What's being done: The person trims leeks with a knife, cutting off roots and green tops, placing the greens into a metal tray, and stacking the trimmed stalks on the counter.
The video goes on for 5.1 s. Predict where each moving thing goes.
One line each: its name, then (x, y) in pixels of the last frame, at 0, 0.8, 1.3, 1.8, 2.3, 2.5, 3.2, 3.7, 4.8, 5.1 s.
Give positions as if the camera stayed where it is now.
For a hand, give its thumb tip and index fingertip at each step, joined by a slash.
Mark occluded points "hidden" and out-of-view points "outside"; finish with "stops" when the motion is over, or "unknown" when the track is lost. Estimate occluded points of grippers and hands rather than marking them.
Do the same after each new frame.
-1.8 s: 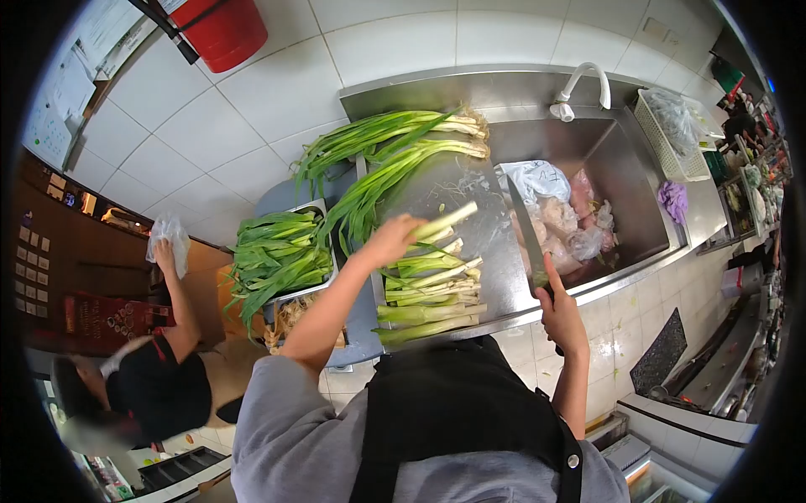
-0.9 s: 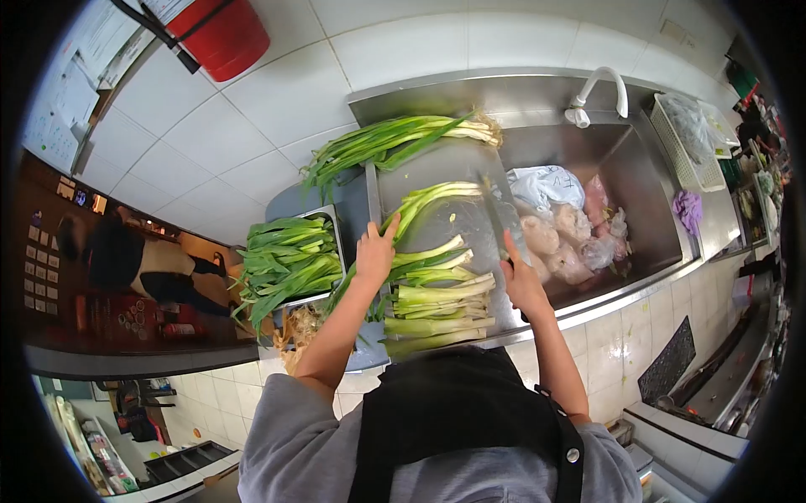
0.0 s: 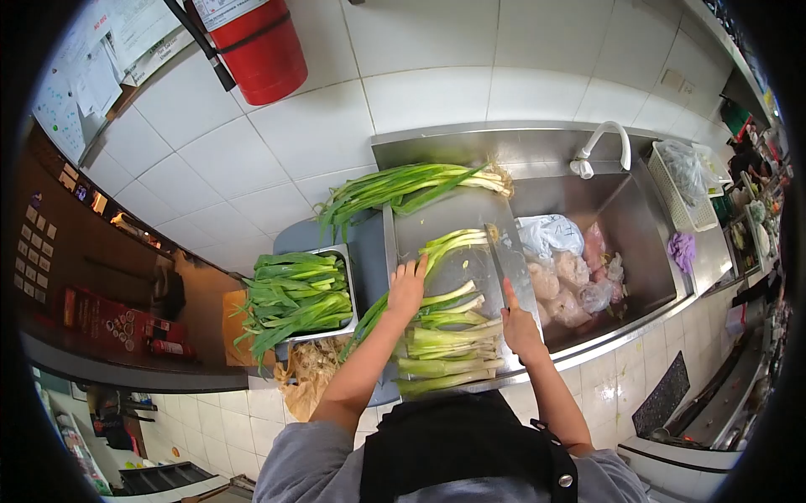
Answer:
kitchen knife: (499, 270) (489, 281) (454, 283) (453, 290) (450, 303) (453, 311) (542, 320) (552, 301) (535, 260) (526, 265)
small bunch of leeks: (441, 246) (436, 252) (442, 248) (453, 250) (453, 255) (453, 255) (459, 245) (466, 306) (448, 297) (448, 297)
bunch of green leek tops: hidden hidden hidden (375, 298) (204, 220) (244, 244) (295, 283) stops
leek root trimmings: hidden (494, 235) (494, 235) (494, 235) (494, 235) (494, 235) (494, 235) (494, 235) (312, 342) (308, 352)
left hand: (417, 284)/(423, 255) (417, 284)/(405, 261) (416, 280)/(408, 267) (412, 275)/(404, 261) (245, 217)/(246, 200) (288, 250)/(291, 230) (444, 259)/(438, 239) (462, 336)/(452, 295) (319, 349)/(317, 337) (319, 348)/(317, 338)
right hand: (504, 312)/(511, 279) (506, 320)/(504, 287) (485, 320)/(474, 292) (475, 325)/(464, 295) (473, 341)/(468, 308) (477, 354)/(473, 321) (544, 372)/(558, 337) (556, 350)/(569, 314) (554, 304)/(554, 268) (548, 311)/(547, 276)

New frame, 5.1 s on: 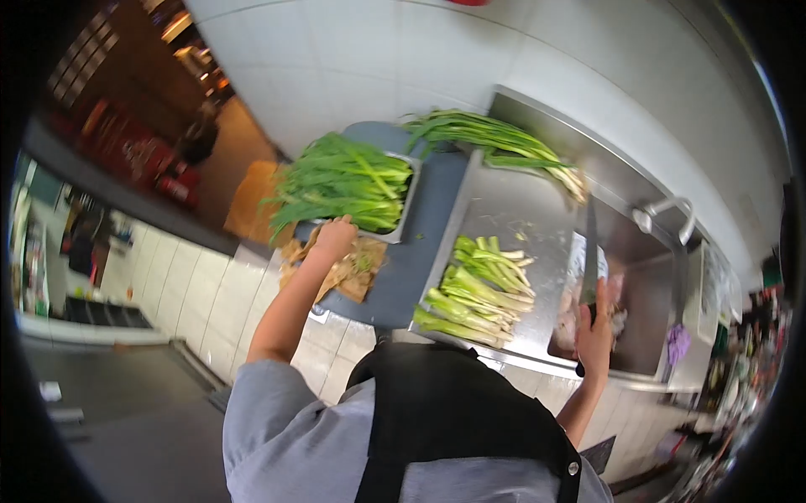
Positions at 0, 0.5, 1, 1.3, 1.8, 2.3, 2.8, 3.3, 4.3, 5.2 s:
kitchen knife: (591, 262) (602, 331) (619, 338) (614, 309) (585, 291) (562, 290) (567, 301) (564, 296) (562, 291) (557, 282)
large bunch of leeks: (504, 138) (504, 138) (504, 138) (506, 146) (484, 197) (478, 193) (495, 175) (485, 178) stops
left hand: (353, 243)/(356, 232) (531, 181)/(540, 168) (464, 135)/(465, 136) (517, 154)/(529, 138) (488, 212)/(490, 187) (495, 207)/(491, 182) (530, 204)/(537, 198) (529, 222)/(530, 212) (540, 243)/(547, 230) (502, 230)/(511, 204)
right hand: (588, 310)/(603, 280) (585, 372)/(606, 353) (603, 373)/(622, 355) (597, 355)/(617, 335) (570, 335)/(591, 310) (546, 322)/(567, 301) (547, 336)/(572, 316) (541, 338)/(565, 316) (542, 334)/(563, 311) (539, 318)/(559, 293)

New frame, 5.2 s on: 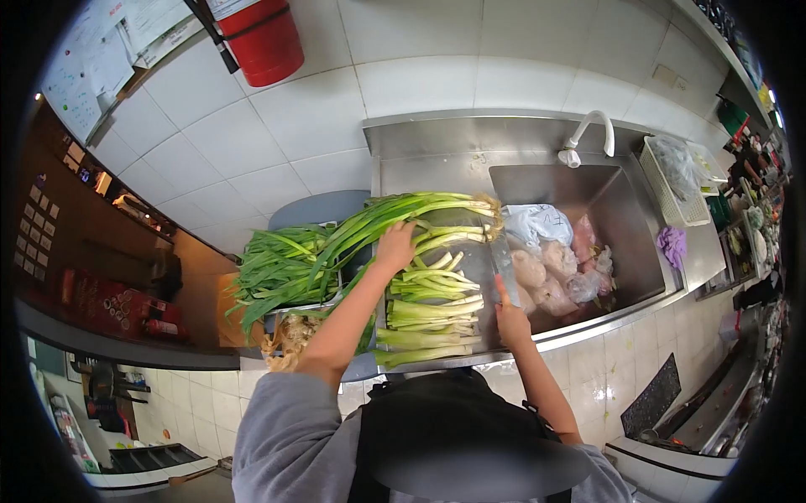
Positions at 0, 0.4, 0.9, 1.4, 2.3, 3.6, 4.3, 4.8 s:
kitchen knife: (496, 267) (497, 268) (440, 279) (427, 284) (454, 280) (415, 286) (465, 273) (477, 289)
pair of leeks: (435, 235) (430, 238) (431, 236) (429, 238) (424, 240) (422, 243) (415, 237) (415, 237)
bunch of green leek tops: hidden hidden hidden hidden hidden hidden (127, 227) (269, 252)
left hand: (421, 248)/(418, 220) (408, 260)/(400, 238) (397, 262)/(392, 240) (394, 261)/(390, 249) (396, 236)/(408, 227) (393, 247)/(384, 238) (116, 171)/(102, 166) (307, 248)/(310, 228)
right hand: (497, 307)/(503, 276) (503, 307)/(507, 275) (461, 327)/(462, 291) (443, 330)/(446, 292) (463, 322)/(470, 288) (428, 328)/(431, 294) (471, 327)/(482, 291) (478, 349)/(495, 310)

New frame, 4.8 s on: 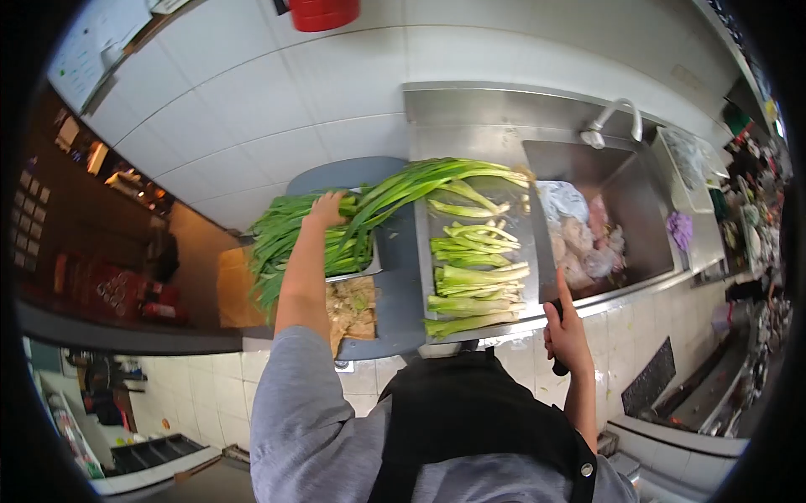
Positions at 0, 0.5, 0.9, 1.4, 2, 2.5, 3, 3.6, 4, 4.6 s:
kitchen knife: (545, 251) (560, 261) (588, 265) (590, 245) (549, 225) (532, 224) (538, 226) (528, 227) (527, 223) (524, 209)
large bunch of leeks: (428, 175) (428, 175) (428, 175) (428, 175) (439, 178) (425, 202) (428, 203) (432, 201) stops
pair of leeks: (466, 201) (484, 207) (490, 222) (493, 241) (477, 236) stops
left hand: (339, 214)/(341, 193) (464, 205)/(478, 199) (488, 229)/(478, 216) (488, 263)/(483, 240) (458, 187)/(462, 168) (443, 206)/(451, 181) (451, 204)/(471, 181) (473, 207)/(489, 192) (473, 200)/(471, 183) (475, 196)/(471, 187)
right hand: (548, 309)/(561, 271) (559, 314)/(576, 280) (582, 317)/(597, 287) (588, 298)/(600, 268) (550, 269)/(560, 241) (533, 262)/(539, 233) (541, 260)/(545, 233) (531, 264)/(536, 234) (534, 262)/(538, 234) (539, 252)/(538, 222)

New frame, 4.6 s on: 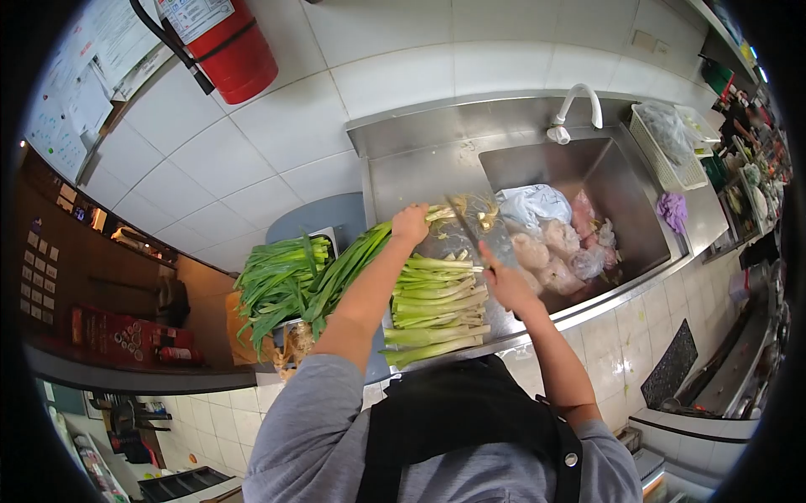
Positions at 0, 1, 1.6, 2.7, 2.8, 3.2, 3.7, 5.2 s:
kitchen knife: (467, 233) (464, 229) (473, 238) (501, 242) (480, 232) (398, 239) (430, 239) (424, 209)
large bunch of leeks: (393, 230) (388, 238) (387, 219) (369, 230) (369, 230) (369, 230) (369, 230) (386, 211)
leek root trimmings: (485, 216) (485, 216) (485, 216) (445, 189) (399, 231) (280, 333) (301, 339) (301, 339)
left hand: (428, 223)/(423, 214) (428, 226)/(424, 216) (418, 204)/(412, 195) (457, 191)/(449, 192) (410, 230)/(401, 227) (291, 325)/(283, 327) (286, 317)/(276, 322) (388, 222)/(369, 197)
right hand: (489, 275)/(484, 243) (479, 266)/(477, 236) (492, 284)/(491, 251) (518, 274)/(518, 241) (500, 266)/(498, 233) (427, 268)/(419, 234) (452, 285)/(454, 248) (440, 243)/(438, 213)

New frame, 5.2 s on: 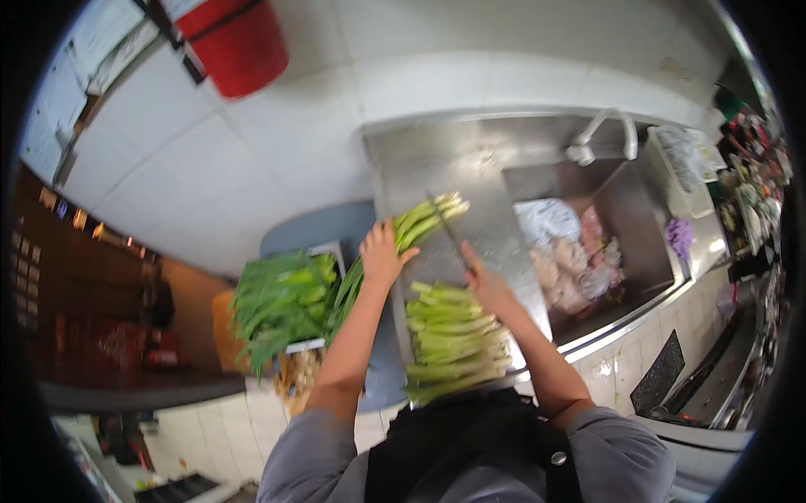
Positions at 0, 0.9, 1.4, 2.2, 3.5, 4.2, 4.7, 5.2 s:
kitchen knife: (451, 235) (467, 251) (476, 256) (443, 252) (460, 284) (510, 315) (507, 316) (524, 312)
large bunch of leeks: (403, 231) (422, 239) (424, 235) (424, 236) (474, 225) stops
bunch of green leek tops: hidden hidden hidden hidden (156, 292) (277, 297) stops
left hand: (407, 244)/(386, 216) (429, 248)/(418, 219) (428, 245)/(417, 227) (420, 251)/(413, 238) (216, 274)/(214, 252) (295, 348)/(279, 323) (293, 343)/(280, 325) (293, 333)/(285, 309)
right hand: (468, 273)/(467, 241) (489, 307)/(489, 270) (492, 304)/(495, 270) (466, 294)/(460, 261) (482, 323)/(480, 289) (517, 361)/(528, 328) (510, 366)/(523, 331) (520, 369)/(537, 334)

